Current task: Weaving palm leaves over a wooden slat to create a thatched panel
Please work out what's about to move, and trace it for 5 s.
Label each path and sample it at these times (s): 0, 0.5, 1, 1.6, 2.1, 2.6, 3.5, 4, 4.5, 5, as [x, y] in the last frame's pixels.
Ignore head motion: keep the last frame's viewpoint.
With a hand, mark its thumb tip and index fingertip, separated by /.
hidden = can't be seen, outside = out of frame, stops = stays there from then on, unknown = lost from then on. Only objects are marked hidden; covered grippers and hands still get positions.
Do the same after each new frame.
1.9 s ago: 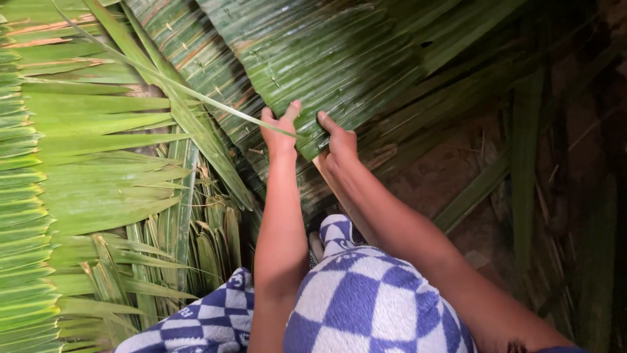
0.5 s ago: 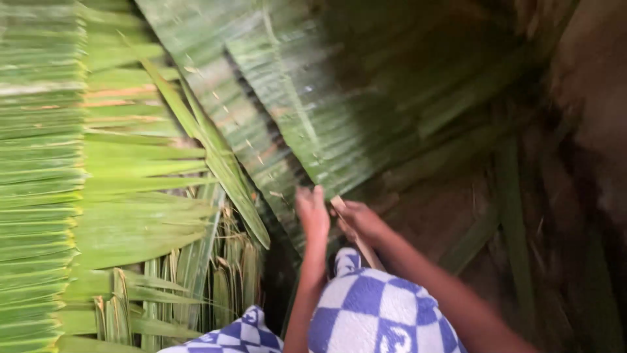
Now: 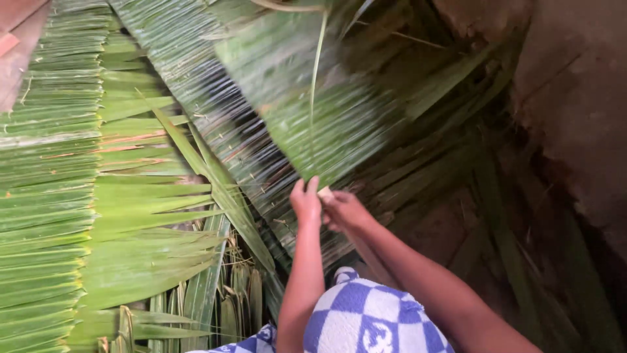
thatched palm panel on wooden slat: [313, 98] [299, 127] [297, 141] [288, 147] [288, 147] [288, 147] [309, 141] [263, 214] stops
long thin stitching strip: [315, 74] [315, 74] [315, 74] [304, 105] [295, 131] [318, 131] [361, 131] [274, 185] stops
left hand: [318, 178]/[311, 178] [313, 196]/[300, 190] [295, 192]/[307, 200] [285, 150]/[299, 130] unknown
right hand: [326, 198]/[322, 201] [309, 195]/[305, 210] [303, 205]/[302, 220] [295, 194]/[301, 168] [380, 106]/[375, 115] [394, 118]/[378, 120] [328, 192]/[321, 202] [393, 244]/[370, 231] [288, 165]/[272, 165] outside

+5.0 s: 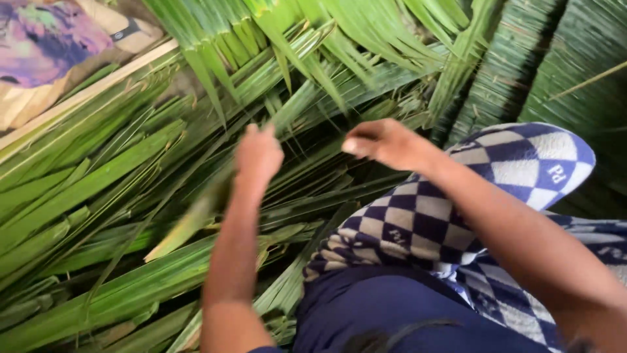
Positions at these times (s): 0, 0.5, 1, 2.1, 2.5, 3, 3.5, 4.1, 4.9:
bunch of green palm leaves: [250, 147] [341, 137] hidden [350, 128] [344, 126] [367, 111] [419, 171] [391, 168] [378, 165]
left hand: [272, 147]/[272, 131] [264, 206]/[248, 214] [260, 123]/[242, 104] [313, 105]/[332, 99] [313, 122]/[317, 117] [347, 114]/[359, 111] [314, 128]/[309, 117] [316, 126]/[299, 117] [381, 158]/[357, 171]
right hand: [348, 145]/[346, 143] [394, 66]/[411, 68] outside [371, 123]/[377, 107] [377, 116]/[394, 91] [437, 98]/[458, 57] [472, 115]/[471, 112] [442, 108]/[442, 104] [444, 115]/[438, 118]

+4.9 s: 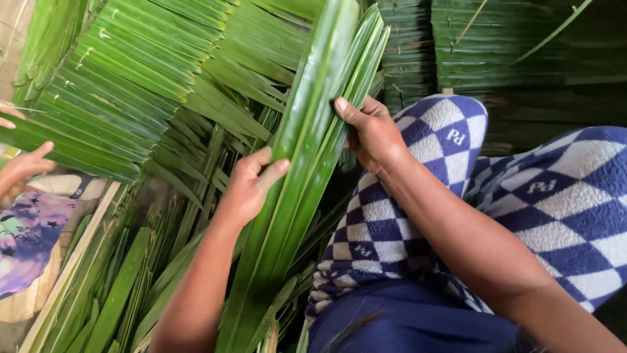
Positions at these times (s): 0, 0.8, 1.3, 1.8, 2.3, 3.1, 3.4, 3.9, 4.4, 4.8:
thatched palm panel on wooden slat: [500, 49] [500, 49] [500, 49] [500, 49] [500, 49] [500, 49] [500, 49] [500, 49] [502, 45] [508, 24]
bunch of green palm leaves: [299, 167] [310, 156] [315, 132] [485, 30] [413, 144] [416, 130] [411, 129] [398, 132] [411, 115] [416, 107]
left hand: [294, 161]/[278, 180] [297, 162]/[288, 180] [296, 159]/[302, 147] [363, 54]/[354, 56] [397, 137]/[383, 123] [416, 125]/[399, 113] [418, 122]/[401, 110] [408, 126]/[402, 120] [427, 143]/[422, 110] [457, 128]/[422, 107]
right hand: [338, 100]/[338, 105] [324, 109]/[331, 105] outside outside [505, 150]/[499, 173] [497, 122]/[492, 134] [474, 140]/[470, 143] [441, 113]/[435, 129] [440, 111]/[432, 124] [450, 103]/[433, 122]

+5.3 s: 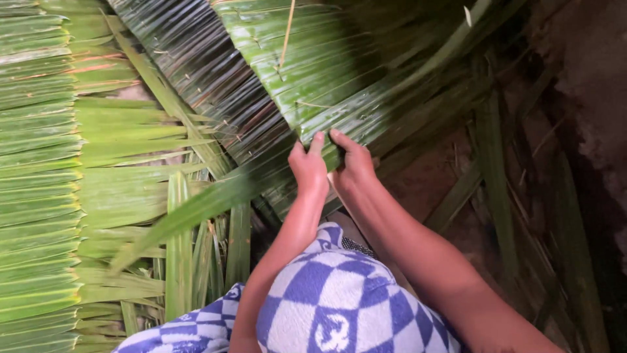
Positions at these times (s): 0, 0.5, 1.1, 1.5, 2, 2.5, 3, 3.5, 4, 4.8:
thatched palm panel on wooden slat: [313, 59] [314, 70] [319, 83] [315, 89] [319, 93] [319, 91] [317, 84] [317, 84] [317, 84] [321, 93]
bunch of green palm leaves: [318, 137] [340, 132] [367, 118] [362, 122] [370, 128] [376, 122] [376, 130] [372, 131] [376, 146] [359, 121]
left hand: [330, 134]/[321, 135] [314, 136]/[310, 135] [310, 142]/[306, 141] [321, 157]/[321, 174] [300, 142]/[305, 149] [309, 142]/[312, 152] [320, 160]/[324, 174] [312, 159]/[315, 179] [317, 165]/[314, 185] [307, 150]/[310, 172]
right hand: [329, 129]/[336, 134] [369, 137]/[328, 146] [358, 135]/[333, 149] [339, 133]/[346, 137] [345, 140]/[349, 144] [349, 128]/[351, 135] [350, 132]/[361, 144] [347, 131]/[353, 137] [357, 147]/[359, 150] [339, 118]/[348, 124]

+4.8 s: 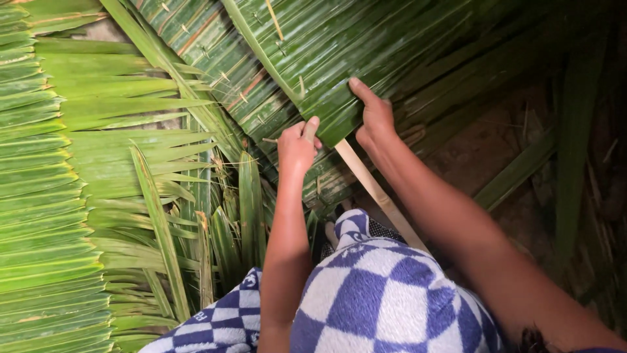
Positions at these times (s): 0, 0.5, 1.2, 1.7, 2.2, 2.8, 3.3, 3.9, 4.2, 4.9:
thatched palm panel on wooden slat: [333, 49] [336, 42] [329, 52] [331, 45] [325, 43] [335, 39] [332, 33] [333, 14] outside [333, 44]
bunch of green palm leaves: [377, 83] [389, 93] [372, 77] [371, 70] [369, 59] [378, 66] [376, 60] [379, 53] [418, 37] [385, 94]
left hand: [316, 121]/[319, 146] [312, 118]/[317, 140] [301, 111]/[308, 132] [315, 123]/[314, 133] [320, 94]/[307, 92] [319, 80]/[309, 84] [309, 111]/[312, 125] [327, 87]/[319, 87] [350, 89]/[340, 84] [321, 109]/[309, 106]
right hand: [353, 80]/[362, 86] [357, 89]/[368, 97] [337, 74]/[352, 85] [348, 74]/[359, 84] [342, 65]/[353, 75] [358, 92]/[359, 99] [345, 86]/[346, 91] [353, 73]/[356, 81] [381, 67]/[379, 72] [346, 116]/[350, 120]

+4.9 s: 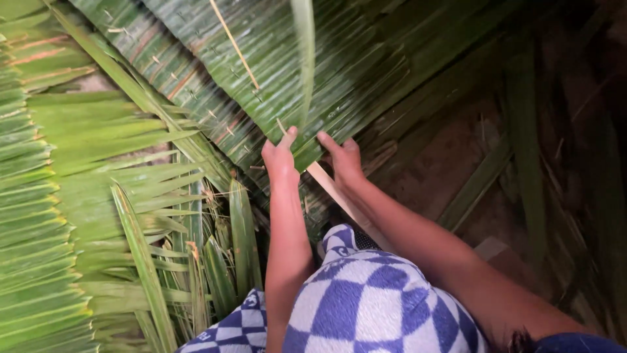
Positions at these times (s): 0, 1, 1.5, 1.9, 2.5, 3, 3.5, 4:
thatched palm panel on wooden slat: [299, 69] [305, 79] [303, 81] [309, 79] [308, 80] [312, 79] [309, 79] [305, 83]
long thin stitching strip: [305, 54] [305, 54] [305, 54] [213, 62] [270, 200] [383, 164] [369, 174] [428, 192]
left hand: [296, 127]/[286, 125] [298, 123]/[278, 115] [256, 109]/[249, 99] [241, 67]/[243, 66] [282, 122]/[278, 124] [284, 115]/[277, 117] [278, 115]/[272, 120] [292, 122]/[290, 124]
right hand: [319, 131]/[324, 134] [309, 117]/[318, 123] [312, 122]/[324, 130] [319, 123]/[319, 129] [314, 116]/[324, 124] stops

